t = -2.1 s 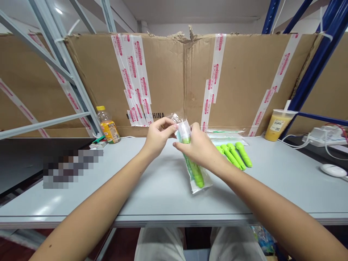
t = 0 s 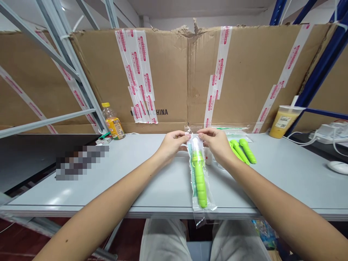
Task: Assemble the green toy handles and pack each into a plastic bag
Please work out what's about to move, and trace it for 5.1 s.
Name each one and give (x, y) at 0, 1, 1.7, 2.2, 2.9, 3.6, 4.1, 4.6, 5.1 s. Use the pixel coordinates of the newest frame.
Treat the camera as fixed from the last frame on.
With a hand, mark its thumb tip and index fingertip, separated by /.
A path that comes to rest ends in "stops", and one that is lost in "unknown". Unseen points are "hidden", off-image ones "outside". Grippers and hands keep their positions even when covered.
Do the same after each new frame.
green toy handle in clear plastic bag: (200, 176) (199, 175) (196, 173) (196, 173) (202, 175) (195, 162) (167, 132) (171, 131) (174, 130)
left hand: (194, 136)/(192, 138) (192, 137)/(188, 137) (192, 136)/(185, 133) (192, 135)/(185, 132) (195, 137)/(192, 134) (184, 129)/(178, 134) (152, 132)/(150, 129) (159, 134)/(154, 130) (167, 134)/(168, 124)
right hand: (198, 135)/(197, 133) (204, 138)/(199, 139) (198, 132)/(202, 132) (197, 142)/(202, 143) (200, 135)/(207, 144) (205, 125)/(206, 136) (220, 119)/(223, 126) (232, 122)/(234, 129) (241, 125)/(241, 131)

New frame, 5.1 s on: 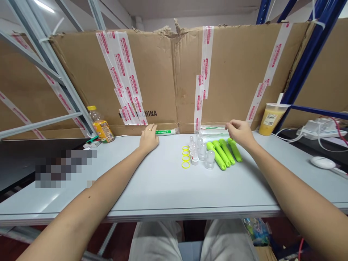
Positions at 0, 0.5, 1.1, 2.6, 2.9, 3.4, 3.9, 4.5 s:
green toy handle in clear plastic bag: (163, 132) (164, 134) (165, 133) (153, 133) stops
green toy handle: (235, 150) (235, 150) (235, 150) (235, 150) (235, 150) (245, 138) (188, 144) (188, 149)
yellow plastic ring: (185, 165) (185, 165) (185, 165) (187, 166) (186, 166) (186, 151) (185, 138) (188, 147)
left hand: (156, 136)/(158, 126) (159, 136)/(160, 137) (161, 136)/(162, 138) (185, 170)/(184, 170) (184, 169)/(184, 171) (185, 153)/(183, 155) (184, 136)/(183, 140) (189, 144)/(184, 141)
right hand: (227, 125)/(227, 131) (222, 129)/(223, 135) (227, 127)/(227, 132) (213, 151)/(221, 150) (215, 141)/(223, 142) (239, 138)/(242, 134) (194, 153)/(187, 128) (191, 160)/(186, 148)

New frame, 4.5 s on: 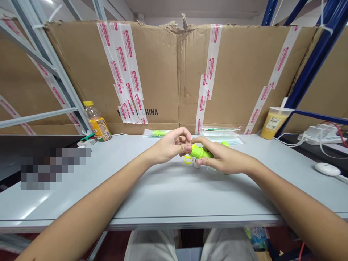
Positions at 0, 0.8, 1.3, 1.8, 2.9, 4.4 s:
green toy handle: (207, 154) (224, 151) (223, 160) (224, 161) (229, 144) (218, 160)
yellow plastic ring: (193, 149) (200, 133) (199, 142) (204, 151) (214, 127) (207, 144)
left hand: (196, 145)/(189, 142) (200, 140)/(185, 138) (199, 141)/(195, 131) (200, 148)/(193, 113) (189, 141)/(189, 138) (202, 151)/(208, 147)
right hand: (196, 163)/(191, 150) (204, 134)/(203, 135) (195, 149)/(195, 143) (200, 159)/(198, 153) (215, 126)/(213, 137) (207, 144)/(206, 154)

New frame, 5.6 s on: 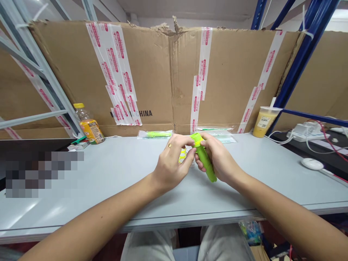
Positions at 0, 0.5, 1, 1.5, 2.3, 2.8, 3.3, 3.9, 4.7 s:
green toy handle: (204, 157) (200, 160) (198, 158) (196, 159) (222, 142) (209, 145) (211, 145) (218, 143) (219, 141)
yellow plastic ring: (198, 143) (195, 141) (196, 143) (194, 145) (210, 128) (202, 140) (204, 140) (211, 133) (217, 129)
white toy light insert: (192, 160) (192, 160) (192, 160) (192, 160) (192, 160) (193, 160) (186, 138) (201, 124) (217, 112)
left hand: (193, 150)/(196, 145) (193, 148)/(196, 142) (191, 149)/(197, 146) (192, 150)/(196, 146) (190, 153)/(193, 149) (193, 160)/(191, 157) (185, 133)/(179, 130) (195, 150)/(196, 142) (205, 160)/(205, 150)
right hand: (200, 142)/(195, 144) (193, 144)/(189, 143) (197, 143)/(193, 138) (197, 142)/(189, 137) (213, 126)/(209, 128) (200, 146)/(200, 138) (202, 147)/(200, 139) (210, 134)/(209, 131) (224, 125)/(214, 127)

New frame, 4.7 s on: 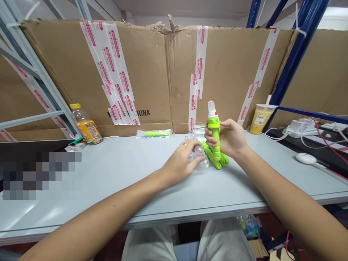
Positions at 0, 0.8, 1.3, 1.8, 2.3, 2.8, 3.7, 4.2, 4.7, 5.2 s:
green toy handle: (215, 138) (205, 150) (202, 151) (200, 152) (201, 153) (200, 152) (196, 156) (193, 157) (195, 159) (194, 155)
yellow plastic ring: (214, 126) (198, 146) (195, 147) (192, 150) (194, 150) (193, 151) (189, 157) (188, 158) (192, 159) (189, 155)
white toy light insert: (212, 109) (187, 142) (185, 144) (182, 148) hidden hidden hidden hidden hidden hidden
clear plastic cap: (202, 158) (180, 139) (180, 143) (181, 147) (183, 149) (182, 150) (179, 158) (178, 158) (182, 161) (179, 157)
left hand: (203, 157)/(202, 148) (188, 143)/(183, 138) (184, 136)/(175, 147) (188, 144)/(183, 151) (190, 157)/(192, 147) (186, 153)/(188, 150) (184, 168)/(179, 167) (187, 172)/(177, 168) (184, 169)/(182, 168) (189, 172)/(181, 168)
right hand: (220, 122)/(210, 124) (198, 146)/(190, 142) (195, 149)/(187, 142) (193, 153)/(184, 147) (195, 152)/(193, 148) (194, 155)/(192, 149) (188, 163)/(193, 160) (190, 156)/(191, 160) (192, 164)/(199, 165) (188, 164)/(190, 155)

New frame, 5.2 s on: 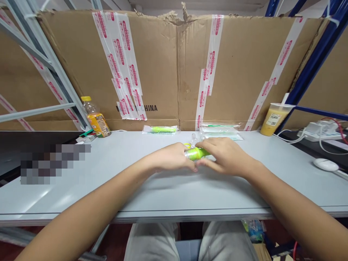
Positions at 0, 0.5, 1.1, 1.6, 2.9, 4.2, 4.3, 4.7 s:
green toy handle: (203, 153) (202, 158) (209, 152) (192, 120) (187, 128) (197, 133) (198, 134) (201, 136)
yellow plastic ring: (198, 153) (198, 158) (200, 152) (181, 126) (177, 130) (184, 135) stops
clear plastic cap: (188, 154) (189, 159) (192, 152) (170, 130) (165, 133) (174, 135) (175, 136) (178, 136)
clear plastic bag with printed card: (221, 132) (221, 132) (221, 132) (221, 132) (221, 114) (205, 136) (206, 137) (204, 140)
left hand: (197, 171)/(189, 166) (195, 168)/(191, 169) (187, 153)/(189, 150) (182, 133)/(175, 126) (175, 136)/(172, 131) (177, 137)/(179, 131) (177, 136)/(180, 132) (181, 141)/(179, 129)
right hand: (196, 162)/(198, 153) (199, 165)/(205, 163) (198, 160)/(210, 161) (217, 116)/(218, 119) (222, 121)/(213, 121) (213, 139)/(206, 127) (212, 140)/(205, 132) (209, 143)/(206, 133)

